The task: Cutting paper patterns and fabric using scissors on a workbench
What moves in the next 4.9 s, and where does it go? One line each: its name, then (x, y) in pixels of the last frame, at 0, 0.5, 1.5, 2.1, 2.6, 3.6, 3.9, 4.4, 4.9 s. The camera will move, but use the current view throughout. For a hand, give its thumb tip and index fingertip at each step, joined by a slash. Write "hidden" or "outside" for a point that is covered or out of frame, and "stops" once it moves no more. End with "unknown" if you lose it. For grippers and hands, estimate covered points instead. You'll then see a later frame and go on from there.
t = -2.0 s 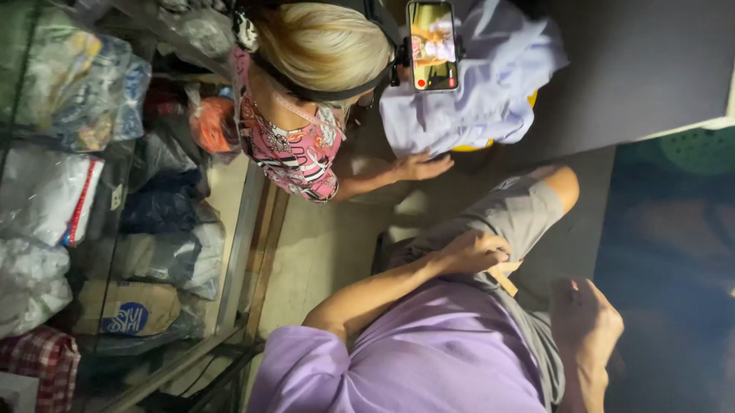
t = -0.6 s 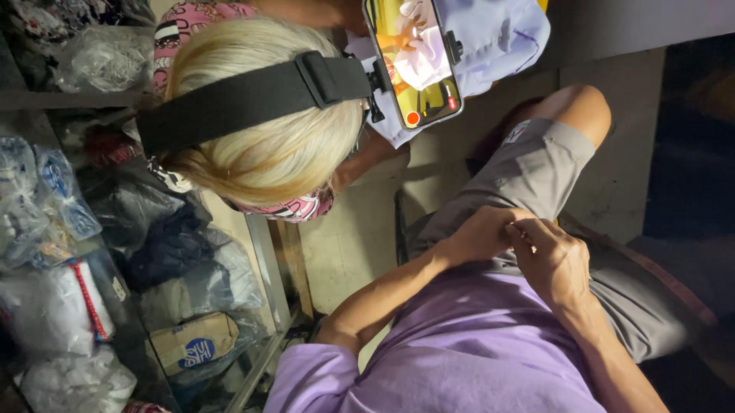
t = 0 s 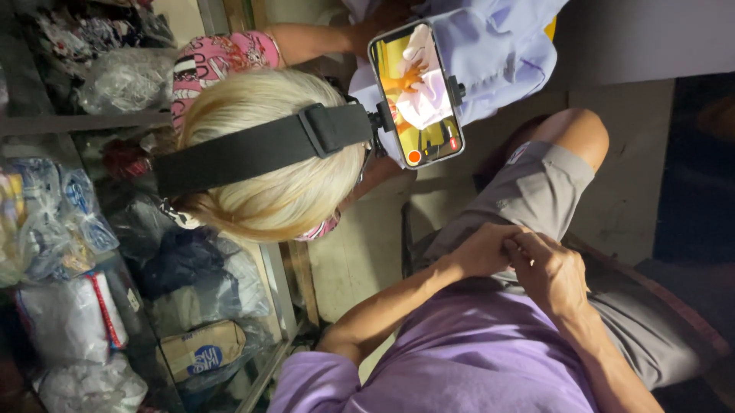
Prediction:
left hand: (521, 255)/(523, 248) (519, 251)/(518, 247) (517, 247)/(517, 245) (518, 247)/(522, 243) (519, 246)/(518, 245) (528, 252)/(527, 247) (562, 277)/(552, 276) (676, 324)/(679, 319) outside
right hand: (511, 246)/(515, 244) (509, 243)/(513, 241) (510, 237)/(513, 236) (512, 238)/(515, 234) (514, 237)/(516, 235) (527, 255)/(536, 253) (584, 288)/(593, 279) outside outside

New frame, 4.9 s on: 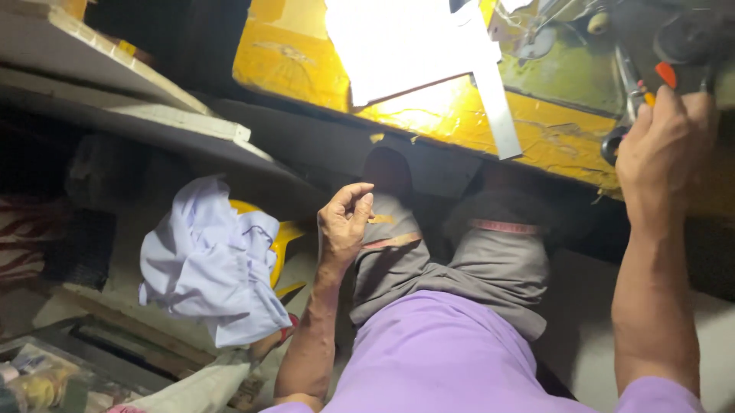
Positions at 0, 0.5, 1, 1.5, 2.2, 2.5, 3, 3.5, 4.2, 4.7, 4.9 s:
metal L-square ruler: (487, 75) (487, 75) outside outside (216, 199) (136, 273) outside (106, 131) (55, 81) stops
pink and tan measuring tape: (503, 227) (503, 227) (503, 227) (503, 227) (503, 227) (503, 227) (503, 227) (503, 227) (503, 227) (525, 253) (501, 233)
left hand: (370, 196)/(372, 188) (382, 181)/(383, 169) (350, 180)/(353, 171) (307, 157)/(311, 149) (279, 220)/(301, 214) (206, 268)/(255, 251) (163, 191)/(158, 191) (318, 294)/(301, 294) (273, 256)/(265, 215) (394, 260)/(397, 254) (392, 159)/(400, 136)
right hand: (647, 109)/(658, 106) (479, 123)/(504, 91) (452, 106)/(472, 84) (391, 190)/(392, 166) (462, 263)/(453, 240) (403, 275)/(395, 258) (264, 233)/(272, 219) (228, 221)/(246, 211) (310, 256)/(328, 256) (602, 297)/(619, 271) (629, 215)/(632, 209)

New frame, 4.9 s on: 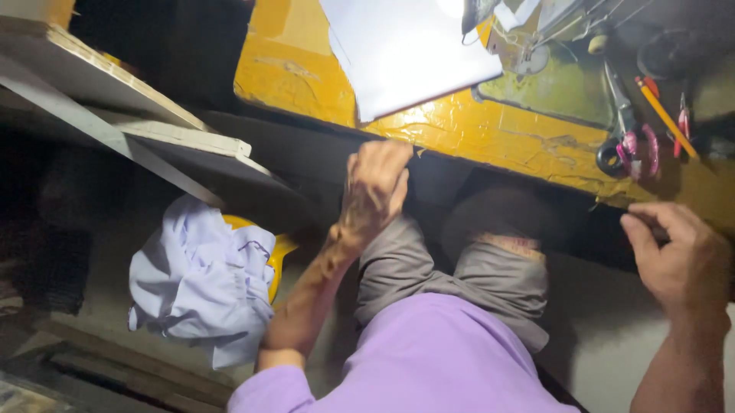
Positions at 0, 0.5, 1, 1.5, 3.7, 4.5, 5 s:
scissors with pink and black handles: (624, 120) (624, 120) (624, 163) (536, 178) (523, 204) (505, 188) (503, 187)
white fabric pattern piece: (402, 48) (397, 24) (399, 60) (405, 74) (450, 106) (435, 98) (432, 96)
left hand: (404, 173)/(413, 151) (396, 105)/(397, 109) (396, 144)/(402, 137) (413, 157)/(421, 152) (397, 67)/(401, 63) (465, 164)/(477, 144) (460, 165)/(477, 143)
right hand: (628, 219)/(630, 213) (618, 160)/(643, 140) (615, 190)/(633, 164) (530, 217)/(537, 176) (535, 233)/(517, 221) (509, 221)/(503, 202) (508, 223)/(502, 202)

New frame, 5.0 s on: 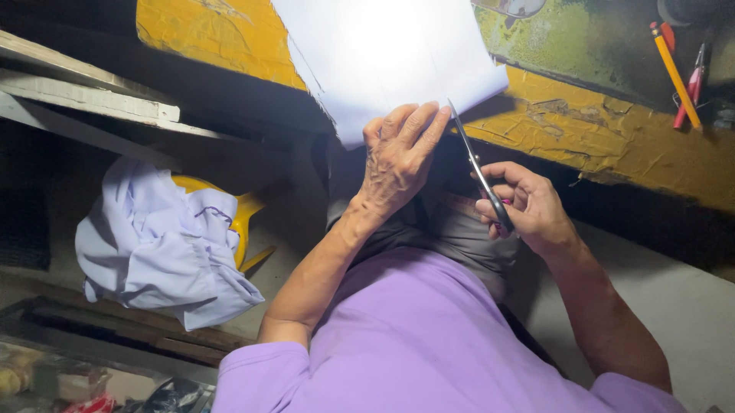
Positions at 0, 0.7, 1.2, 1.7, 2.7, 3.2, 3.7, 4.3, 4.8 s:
scissors with pink and black handles: (475, 163) (477, 164) (473, 157) (468, 151) (458, 123) (455, 111) (450, 97) (441, 79) (435, 64)
white fabric pattern piece: (388, 52) (388, 49) (387, 50) (383, 45) (386, 28) (379, 16) (375, 9) (372, 8) (367, 1)
left hand: (428, 135)/(447, 111) (431, 135)/(448, 113) (434, 133)/(441, 111) (434, 131)/(437, 105) (406, 62)/(388, 4) stops
right hand: (478, 205)/(475, 178) (480, 207)/(477, 182) (479, 196)/(472, 175) (472, 189)/(467, 169) (462, 158)/(457, 143) (459, 143)/(453, 133) (453, 127)/(455, 120) (443, 113)/(446, 109) (437, 94)/(442, 90)

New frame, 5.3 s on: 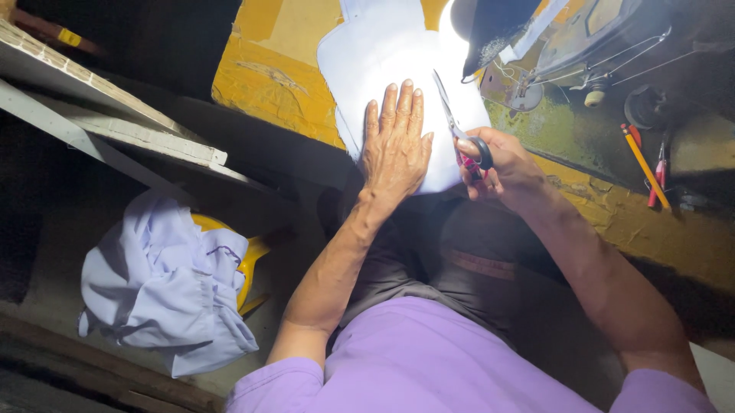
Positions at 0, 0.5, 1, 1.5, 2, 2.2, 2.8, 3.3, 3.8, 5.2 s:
scissors with pink and black handles: (454, 126) (450, 116) (445, 106) (446, 106) (449, 150) (451, 185) (449, 182) (445, 175) (443, 166) (431, 121)
white fabric pattern piece: (402, 87) (400, 87) (399, 86) (398, 93) (403, 125) (403, 153) (408, 145) (405, 144) (403, 141) (396, 136)
left hand: (430, 135)/(420, 92) (431, 134)/(420, 92) (431, 136)/(419, 93) (432, 181)/(444, 145) (433, 223)/(445, 202) (428, 271)/(445, 241) (412, 86)/(408, 43) (407, 86)/(405, 42) (404, 83)/(403, 40) (405, 82)/(400, 37)
right hand: (458, 141)/(455, 147) (453, 133)/(451, 134) (447, 121)/(446, 126) (448, 124)/(449, 127) (448, 168)/(452, 177) (452, 213)/(450, 205) (447, 211)/(446, 201) (444, 206)/(444, 195) (441, 198)/(440, 188) (428, 144)/(431, 146)

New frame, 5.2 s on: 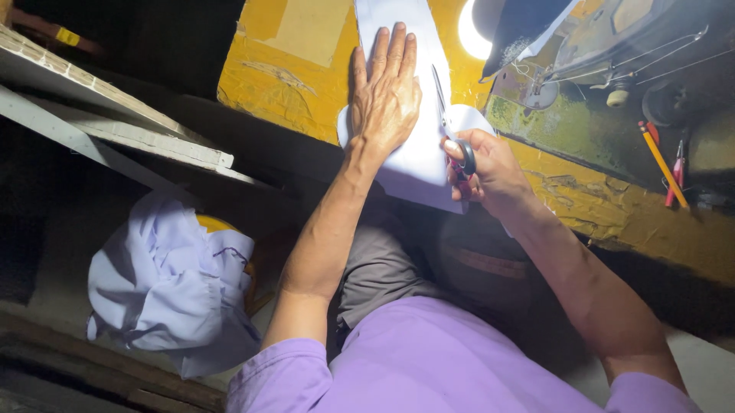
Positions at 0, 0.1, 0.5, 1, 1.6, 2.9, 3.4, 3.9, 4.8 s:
scissors with pink and black handles: (446, 122) (445, 123) (443, 108) (441, 94) (436, 80) (433, 61) (429, 45) (429, 39) (425, 28)
white fabric pattern piece: (408, 135) (407, 135) (409, 134) (409, 133) (407, 131) (410, 116) (406, 112) stops
left hand: (417, 80)/(412, 34) (418, 80)/(413, 34) (418, 79)/(413, 33) (418, 80)/(412, 33) (418, 79)/(411, 32) (413, 29)/(407, 4) outside stops
right hand: (443, 146)/(445, 147) (443, 148)/(444, 148) (441, 131)/(443, 136) (437, 115)/(445, 126) (433, 102)/(443, 115) (433, 71)/(439, 88) (435, 62)/(428, 73) (445, 42)/(434, 68) (422, 37)/(436, 56)

